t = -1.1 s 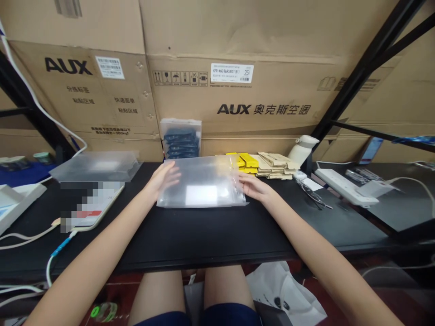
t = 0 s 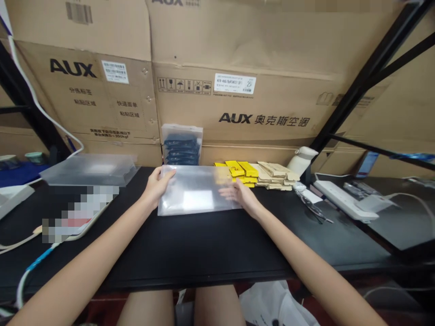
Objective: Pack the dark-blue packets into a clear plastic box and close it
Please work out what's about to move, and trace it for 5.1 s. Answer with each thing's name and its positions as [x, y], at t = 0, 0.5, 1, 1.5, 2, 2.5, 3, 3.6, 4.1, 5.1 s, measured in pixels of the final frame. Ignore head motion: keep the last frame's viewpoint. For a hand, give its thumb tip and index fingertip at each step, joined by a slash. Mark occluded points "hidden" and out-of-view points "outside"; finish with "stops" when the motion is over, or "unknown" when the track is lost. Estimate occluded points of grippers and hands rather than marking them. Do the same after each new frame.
clear plastic box: [200, 189] [198, 190] [190, 206] [191, 205] [189, 207] [188, 205] [181, 202] stops
yellow packet: [248, 168] [248, 168] [248, 168] [248, 168] [243, 166] [244, 172] [237, 192] [242, 188] [237, 195] [229, 205]
left hand: [176, 169]/[172, 169] [178, 169]/[174, 169] [174, 177]/[172, 180] [174, 177]/[173, 180] [173, 177]/[172, 179] [171, 175]/[170, 178] stops
right hand: [232, 178]/[223, 185] [230, 186]/[228, 185] [242, 177]/[242, 180] [232, 178]/[225, 174] [232, 173]/[221, 165] [259, 169]/[259, 167] [243, 182]/[247, 180] [244, 180]/[247, 180] [239, 184]/[244, 184] [230, 190]/[239, 193]

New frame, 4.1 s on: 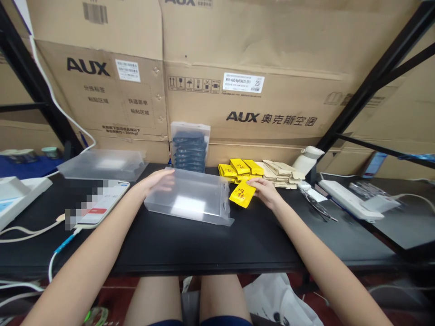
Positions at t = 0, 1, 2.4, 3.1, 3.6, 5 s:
clear plastic box: [189, 197] [189, 198] [195, 196] [202, 202] [226, 213] [226, 216]
yellow packet: [243, 193] [235, 202] [218, 200] [217, 205] [197, 205] [184, 201]
left hand: [176, 171]/[176, 174] [178, 172]/[176, 175] [180, 172]/[178, 175] [181, 168]/[185, 174] [199, 181]/[202, 178] [200, 181]/[202, 183]
right hand: [245, 182]/[250, 182] [237, 187]/[245, 191] [233, 196]/[230, 194] [231, 197]/[228, 197] [212, 196]/[210, 196] [184, 218]/[182, 210]

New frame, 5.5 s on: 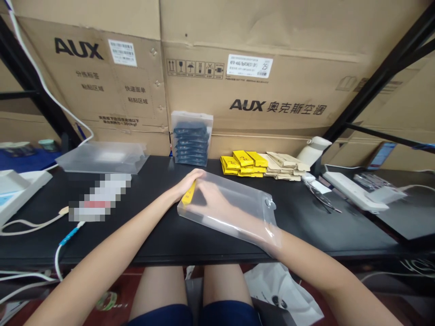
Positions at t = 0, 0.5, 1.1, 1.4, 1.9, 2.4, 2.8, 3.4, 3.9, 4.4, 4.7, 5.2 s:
clear plastic box: [228, 209] [227, 209] [227, 209] [230, 210] [228, 209] [227, 209] [224, 207] [206, 196] [204, 202] [204, 199] [205, 193] [203, 191]
yellow packet: [189, 192] [190, 190] [187, 194] [187, 196] [186, 196] [187, 196] [172, 188] stops
yellow packet: hidden hidden hidden hidden hidden hidden [243, 158] [243, 158] [243, 156] [242, 155] [246, 158] [253, 172]
left hand: [203, 173]/[206, 175] [202, 174]/[205, 175] [202, 173]/[205, 175] [203, 173]/[205, 175] [205, 176]/[204, 178] [205, 177]/[204, 179] [203, 177]/[201, 179] [186, 171]/[186, 173] [187, 173]/[188, 174] [187, 171]/[187, 172] [186, 169]/[185, 170] [184, 169]/[183, 170]
right hand: [185, 207]/[189, 192] [187, 202]/[190, 185] [187, 207]/[187, 187] [188, 206]/[186, 192] [186, 209]/[185, 190] [186, 208]/[186, 189] [197, 203]/[192, 186] [252, 164]/[248, 164] [235, 170]/[233, 170] [254, 155]/[252, 156] [256, 155]/[253, 154] [257, 164]/[254, 161]

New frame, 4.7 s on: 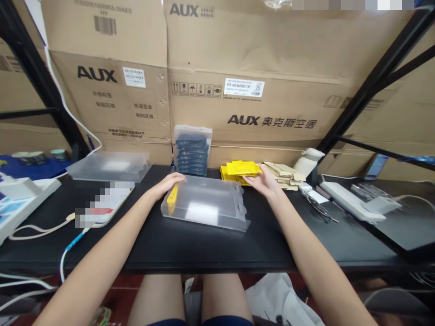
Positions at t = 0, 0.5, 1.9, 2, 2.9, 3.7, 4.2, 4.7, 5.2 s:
clear plastic box: [205, 202] [203, 199] [205, 197] [204, 197] [208, 197] [214, 207] [220, 210] [222, 212] [222, 215]
yellow packet: [243, 168] [251, 182] [233, 199] [232, 199] [228, 191] [210, 201] [204, 206] [197, 204] [195, 204]
left hand: [186, 179]/[186, 179] [185, 178]/[184, 179] [182, 178]/[183, 180] [182, 177]/[183, 180] [187, 178]/[185, 181] [192, 181]/[190, 183] [197, 183]/[195, 186] stops
right hand: [253, 165]/[250, 165] [254, 174]/[252, 172] [242, 200]/[235, 194] [241, 201]/[234, 194] [238, 191]/[232, 183] [223, 200]/[215, 194] [216, 208]/[208, 202] [204, 204]/[201, 197] [203, 202]/[202, 193]

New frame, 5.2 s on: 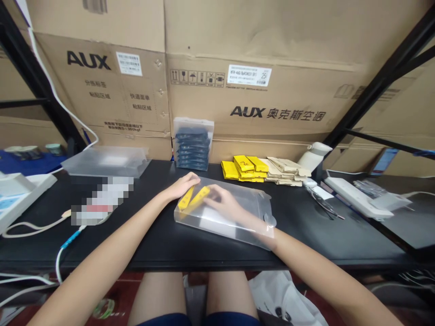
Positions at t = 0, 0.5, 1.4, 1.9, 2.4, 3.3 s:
right hand: [204, 198]/[203, 188] [203, 202]/[208, 198] [211, 205]/[199, 193] [210, 205]/[199, 187] [207, 198]/[200, 184] [206, 204]/[193, 197]

